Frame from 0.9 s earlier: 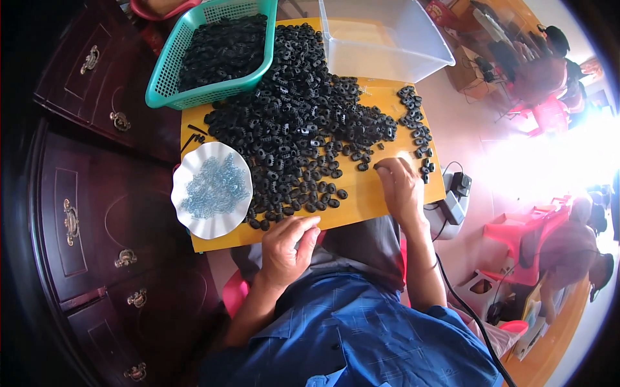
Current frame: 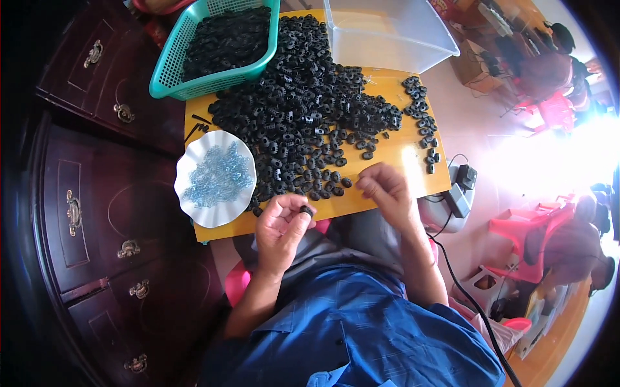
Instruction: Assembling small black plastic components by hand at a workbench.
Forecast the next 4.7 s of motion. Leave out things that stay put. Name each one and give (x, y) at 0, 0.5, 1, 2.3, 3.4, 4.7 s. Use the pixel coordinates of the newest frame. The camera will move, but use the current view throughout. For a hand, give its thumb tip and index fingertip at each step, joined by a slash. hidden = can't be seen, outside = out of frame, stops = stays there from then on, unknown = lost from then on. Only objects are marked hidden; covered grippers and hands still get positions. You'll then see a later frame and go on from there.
black oval plastic housing: (306, 210) (298, 206) (304, 203) (321, 211) (324, 218) (315, 213)
left hand: (308, 217)/(306, 204) (295, 208)/(297, 197) (297, 207)/(302, 197) (322, 218)/(319, 206) (321, 222)/(320, 212) (314, 219)/(314, 208)
right hand: (363, 182)/(361, 181) (418, 157)/(420, 152) (414, 155)/(416, 153) (334, 207)/(336, 204) (332, 213)/(332, 213) (393, 143)/(398, 142)

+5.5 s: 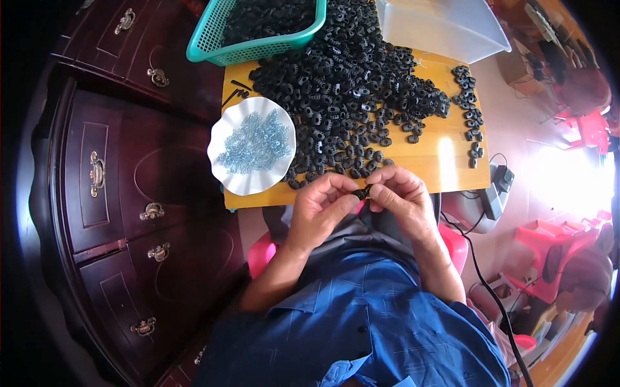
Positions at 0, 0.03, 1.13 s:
right hand: (374, 188)/(371, 183) (374, 188)/(371, 183) (362, 195)/(363, 192)

